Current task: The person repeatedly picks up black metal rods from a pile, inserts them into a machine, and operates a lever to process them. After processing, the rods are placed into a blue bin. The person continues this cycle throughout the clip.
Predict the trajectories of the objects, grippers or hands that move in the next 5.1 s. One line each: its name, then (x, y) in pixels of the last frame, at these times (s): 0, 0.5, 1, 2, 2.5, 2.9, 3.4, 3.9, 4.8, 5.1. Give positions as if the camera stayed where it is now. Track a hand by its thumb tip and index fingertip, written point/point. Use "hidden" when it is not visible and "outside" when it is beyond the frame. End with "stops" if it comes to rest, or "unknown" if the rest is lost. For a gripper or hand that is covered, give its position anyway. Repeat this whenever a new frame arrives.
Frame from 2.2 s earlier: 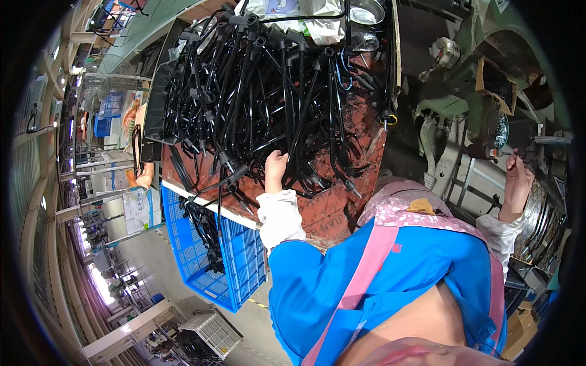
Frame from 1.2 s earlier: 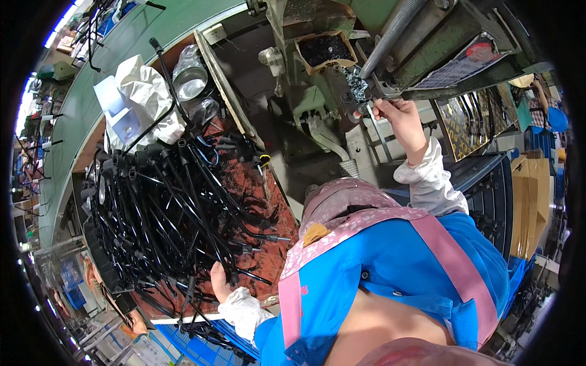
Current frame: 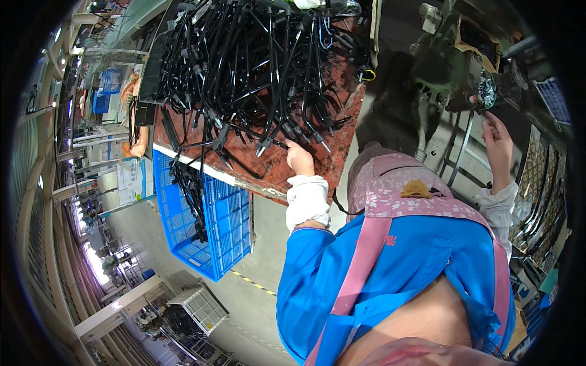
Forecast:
curved black metal tube: (261, 135) (277, 122) (305, 133) (356, 145) (421, 154) (464, 169) (462, 190) (476, 201) (459, 164) (459, 148)
left hand: (302, 147)/(286, 140) (297, 142)/(303, 137) (284, 144)/(277, 145) (227, 123)/(220, 114) (303, 100)/(312, 93) (366, 104)/(366, 92) (386, 103)/(383, 87) (440, 177)/(442, 162) (446, 107)/(446, 107) (443, 90)/(444, 91)
right hand: (485, 123)/(487, 113) (443, 149)/(441, 138) (355, 117)/(351, 121) (453, 105)/(445, 132) (508, 177)/(490, 189) (512, 213)/(501, 211) (491, 240)/(491, 232) (447, 192)/(452, 182) (459, 183)/(462, 176) (461, 172)/(466, 165)

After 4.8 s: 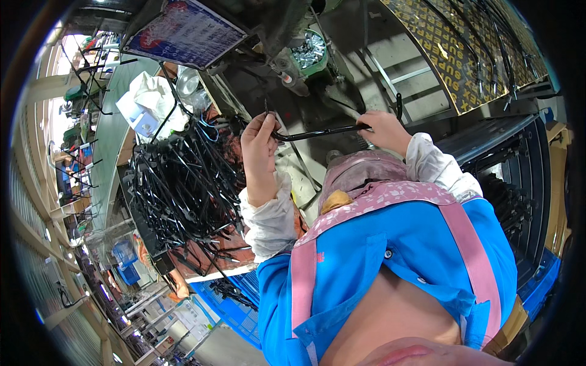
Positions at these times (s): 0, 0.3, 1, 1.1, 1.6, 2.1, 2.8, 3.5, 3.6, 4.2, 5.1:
curved black metal tube: (325, 132) (312, 123) (295, 115) (296, 111) (302, 114) (317, 100) (314, 94) (281, 93) (281, 93) (281, 93) (276, 105)
black rod with plastic bracket: hidden hidden hidden hidden hidden (206, 155) (193, 160) (235, 90) (236, 86) (245, 57) (252, 58)
left hand: (267, 117)/(271, 114) (256, 109)/(261, 106) (274, 87)/(281, 85) (279, 83)/(286, 82) (289, 83)/(294, 85) (221, 165)/(221, 164) (215, 184)/(209, 181) (241, 85)/(252, 84) (243, 82)/(252, 80) (254, 59)/(256, 57) (259, 56)/(263, 61)
right hand: (363, 133)/(361, 125) (355, 125)/(355, 114) (319, 124)/(323, 117) (315, 122)/(320, 117) (316, 123)/(319, 121) (316, 111)/(315, 104) (317, 108)/(317, 100) (310, 118)/(305, 102) (311, 114)/(309, 104) (303, 81)/(312, 88) (307, 91)/(322, 87)

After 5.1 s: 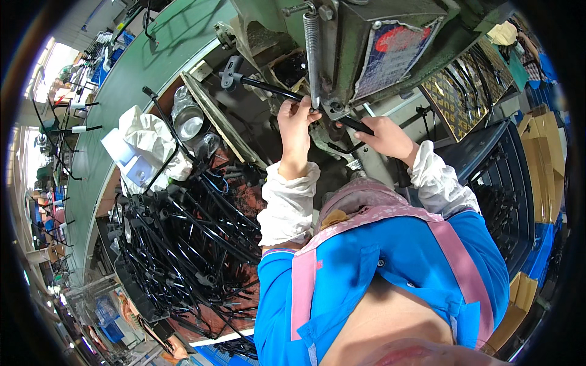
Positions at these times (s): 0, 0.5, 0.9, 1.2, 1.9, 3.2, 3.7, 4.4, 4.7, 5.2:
curved black metal tube: (346, 151) (347, 139) (340, 143) (336, 145) hidden (351, 142) (351, 141) (346, 141) (354, 138) hidden
black rod with plastic bracket: (298, 98) (292, 88) (286, 141) (290, 120) (291, 127) (293, 142) (293, 141) (287, 146) (292, 135) (295, 130)
left hand: (306, 97)/(306, 103) (312, 95)/(311, 95) (283, 73)/(284, 73) (291, 65)/(292, 68) (290, 64)/(288, 61) (297, 70)/(299, 68) (293, 68)/(292, 65) (294, 68)/(292, 64) (331, 112)/(332, 111) (333, 130)/(329, 119)
right hand: (357, 136)/(368, 132) (364, 135)/(377, 132) (375, 173)/(377, 163) (383, 162)/(381, 154) (381, 165)/(375, 150) (381, 174)/(378, 158) (380, 170)/(380, 162) (377, 172)/(373, 154) (379, 168)/(377, 151) (373, 160)/(371, 147)

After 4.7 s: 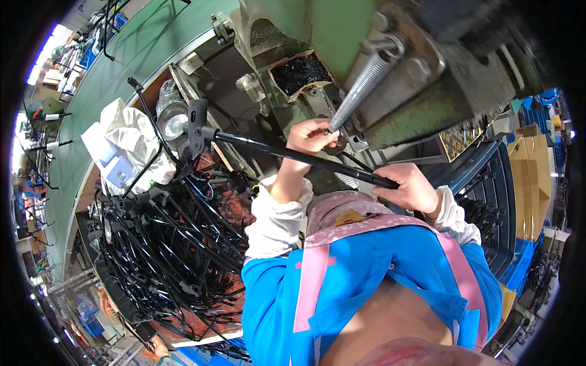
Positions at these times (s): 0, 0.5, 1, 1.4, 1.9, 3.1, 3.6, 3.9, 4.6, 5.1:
curved black metal tube: (357, 163) hidden hidden hidden hidden (391, 162) (363, 181) (365, 183) (370, 195) (367, 196)
black rod with plastic bracket: (291, 154) (294, 149) (289, 108) (287, 109) (287, 107) (314, 164) (305, 156) (321, 162) (316, 173) (312, 171)
left hand: (334, 130)/(334, 128) (332, 147)/(328, 135) (301, 109)/(302, 104) (300, 110)/(300, 108) (303, 109)/(303, 110) (356, 182)/(348, 174) (299, 129)/(298, 127) (308, 74)/(308, 71) (309, 72)/(304, 74) (300, 75)/(303, 73)
right hand: (377, 194)/(377, 176) (373, 188)/(373, 172) (357, 150)/(353, 130) (351, 147)/(353, 136) (347, 148)/(355, 143) (410, 158)/(399, 153) (412, 153)/(415, 147) (394, 168)/(396, 157) (386, 171)/(385, 166) (382, 172)/(381, 163)

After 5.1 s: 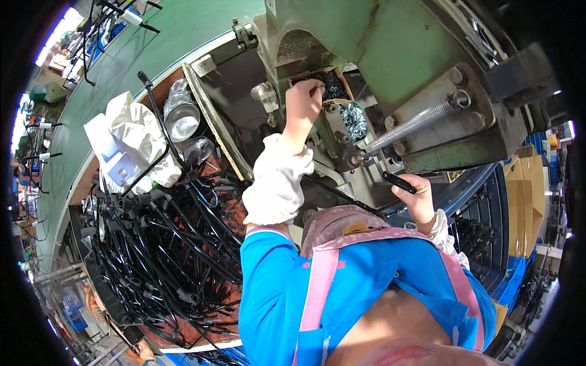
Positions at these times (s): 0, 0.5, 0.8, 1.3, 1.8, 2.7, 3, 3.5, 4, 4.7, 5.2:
curved black metal tube: (377, 212) (390, 208) (393, 209) (400, 204) (362, 166) (394, 174) (396, 177) (385, 189) stops
black rod with plastic bracket: (325, 186) (347, 186) (353, 187) (357, 193) (364, 182) (375, 167) (387, 186) hidden hidden (335, 174) (335, 174)
black rod with plastic bracket: hidden hidden hidden hidden (470, 144) (434, 93) (445, 92) (488, 157) (357, 213) (366, 155) (351, 137)
left hand: (320, 89)/(323, 88) (360, 149)/(359, 148) (362, 151)/(359, 151) (357, 158)/(353, 152) (353, 172)/(353, 174) (349, 177)/(355, 177) (351, 175)/(356, 177) (384, 200)/(384, 195) (347, 203)/(347, 203) (302, 123)/(299, 127) (307, 117)/(302, 120)
right hand: (392, 190)/(392, 181) (389, 179)/(384, 177) (393, 176)/(387, 174) (388, 166)/(381, 165) (366, 168)/(360, 169) (444, 127)/(445, 125) (435, 104)/(433, 111) (437, 186)/(435, 200) (401, 210)/(405, 207) (386, 180)/(391, 170) (387, 176)/(392, 169)

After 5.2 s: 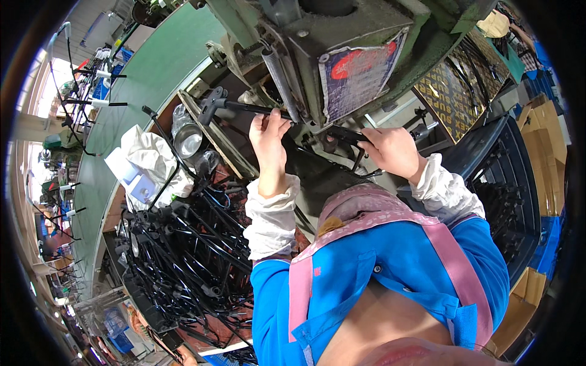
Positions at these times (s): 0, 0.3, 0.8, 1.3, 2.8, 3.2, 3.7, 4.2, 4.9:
curved black metal tube: (357, 161) (357, 161) (357, 161) (347, 165) (335, 182) (337, 187) hidden hidden hidden
black rod with plastic bracket: (320, 156) (320, 156) (320, 156) (313, 159) (306, 170) (306, 175) (276, 165) (316, 182) (306, 145)
black rod with plastic bracket: (286, 115) (288, 119) (290, 120) (285, 120) (297, 141) (289, 145) (290, 153) (288, 141) (273, 112)
left hand: (274, 110)/(272, 114) (280, 115)/(279, 118) (281, 111)/(281, 115) (281, 109)/(281, 112) (291, 76)/(291, 75) (297, 89)/(300, 88) (332, 129)/(333, 128) (303, 143)/(303, 129) (277, 103)/(275, 101)
right hand: (362, 146)/(367, 138) (358, 151)/(367, 143) (351, 147)/(366, 143) (350, 146)/(364, 141) (369, 194)/(367, 180) (365, 193)/(364, 181) (364, 201)/(363, 186) (362, 185)/(366, 173) (347, 141)/(354, 132)

